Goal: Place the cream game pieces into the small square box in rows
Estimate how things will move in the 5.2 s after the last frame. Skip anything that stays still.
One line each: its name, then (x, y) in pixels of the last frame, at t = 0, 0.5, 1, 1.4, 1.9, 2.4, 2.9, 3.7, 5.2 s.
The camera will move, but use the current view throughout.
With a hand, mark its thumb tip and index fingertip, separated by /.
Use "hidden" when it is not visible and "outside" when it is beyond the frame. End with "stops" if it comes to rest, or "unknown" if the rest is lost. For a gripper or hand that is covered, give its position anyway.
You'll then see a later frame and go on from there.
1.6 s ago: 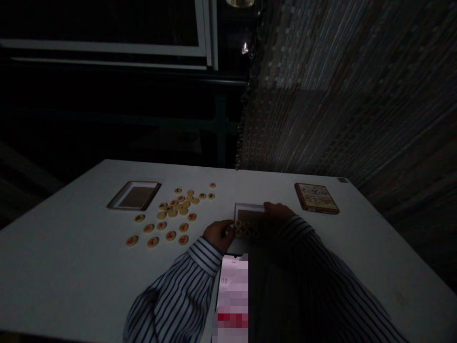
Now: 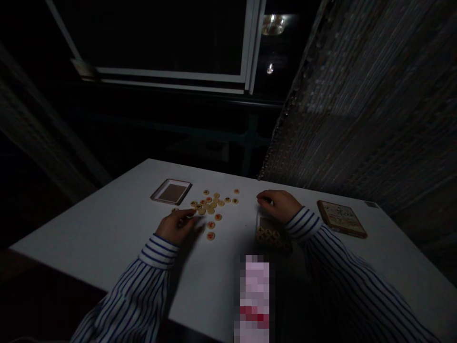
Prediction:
round cream game piece with dark character: (194, 204) (194, 204) hidden hidden hidden (193, 200) (197, 195) (225, 203) (261, 222)
left hand: (198, 218)/(196, 213) (187, 216)/(187, 210) (184, 208)/(187, 199) (189, 206)/(193, 199) (191, 206)/(196, 200) (192, 202)/(195, 198) (195, 197)/(199, 191) (224, 205)/(228, 199) (260, 226)/(262, 218)
right hand: (261, 201)/(258, 199) (237, 200)/(235, 200) (211, 199)/(209, 199) (207, 199)/(204, 200) (207, 200)/(205, 200) (210, 199)/(207, 199) (215, 197)/(212, 196) (243, 202)/(239, 198) (272, 221)/(267, 219)

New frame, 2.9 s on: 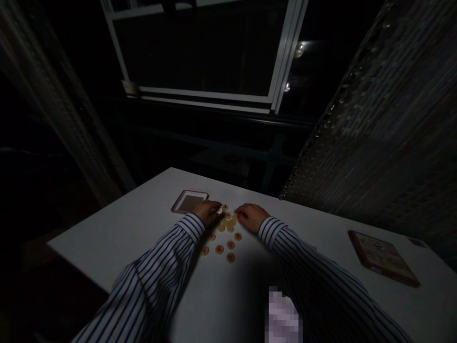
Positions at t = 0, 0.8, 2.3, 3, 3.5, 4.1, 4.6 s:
round cream game piece with dark character: (220, 211) (252, 224) (290, 251) (291, 254) (294, 257) (295, 262) (293, 258)
left hand: (219, 213)/(222, 207) (251, 227)/(254, 220) (288, 256)/(290, 246) (292, 260)/(293, 248) (290, 255)/(289, 250) stops
right hand: (239, 215)/(235, 213) (273, 227)/(267, 221) (302, 252)/(296, 247) (296, 257)/(291, 251) (299, 257)/(292, 252) (298, 258)/(287, 253) (299, 254)/(291, 250)

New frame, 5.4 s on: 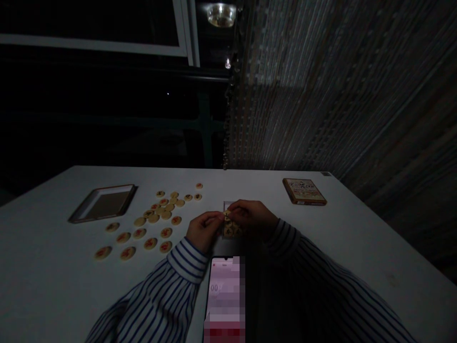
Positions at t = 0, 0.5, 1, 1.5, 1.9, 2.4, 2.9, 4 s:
round cream game piece with dark character: (228, 215) (229, 217) (229, 218) (229, 218) (228, 217) (229, 216) (245, 208) (254, 222)
right hand: (230, 217)/(228, 212) (231, 218)/(227, 215) (232, 216)/(226, 212) (233, 217)/(228, 214) (231, 218)/(226, 212) (230, 223)/(226, 213) (247, 213)/(245, 208) (257, 224)/(254, 219)

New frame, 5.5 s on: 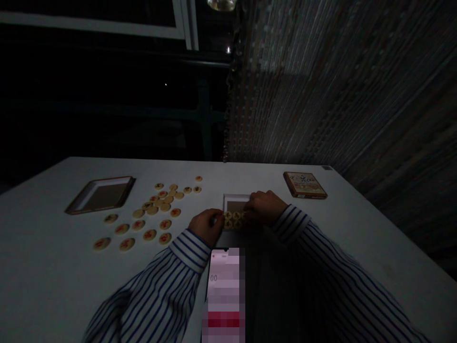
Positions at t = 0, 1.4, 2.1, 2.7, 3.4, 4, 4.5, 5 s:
right hand: (246, 215)/(247, 212) (247, 215)/(246, 213) (261, 226)/(253, 221) (259, 227)/(254, 222) (255, 225)/(253, 223) (260, 213)/(256, 214) stops

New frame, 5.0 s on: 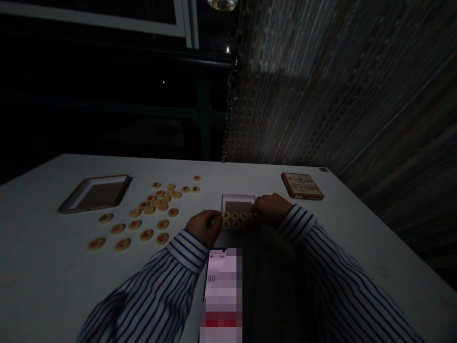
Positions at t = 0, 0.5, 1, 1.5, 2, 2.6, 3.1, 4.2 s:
left hand: (221, 218)/(221, 215) (220, 218)/(221, 216) (220, 219)/(220, 214) (222, 219)/(223, 215) (220, 218)/(221, 213) (180, 207)/(179, 202) (125, 207)/(125, 200) (142, 205)/(146, 200)
right hand: (257, 216)/(253, 215) (256, 216)/(253, 214) (258, 210)/(255, 205) (259, 210)/(256, 206) (256, 205)/(255, 201) (236, 195)/(231, 193) (185, 185)/(183, 184) (153, 195)/(152, 199)

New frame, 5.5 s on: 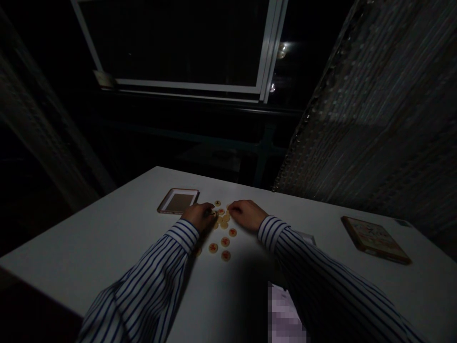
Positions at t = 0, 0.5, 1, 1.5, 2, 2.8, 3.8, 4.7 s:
round cream game piece with dark character: (214, 211) (225, 214) (249, 226) (273, 240) (291, 244) (301, 243) stops
left hand: (214, 215)/(214, 208) (226, 218)/(226, 208) (247, 230)/(250, 215) (271, 244)/(275, 228) (290, 250)/(293, 233) (301, 249)/(302, 235) (301, 248)/(300, 242) (303, 246)/(298, 244)
right hand: (232, 211)/(227, 211) (244, 212)/(239, 211) (266, 217)/(259, 214) (293, 227)/(284, 222) (307, 236)/(299, 237) (311, 242)/(305, 241) (309, 247)/(303, 246) (310, 247)/(301, 242)

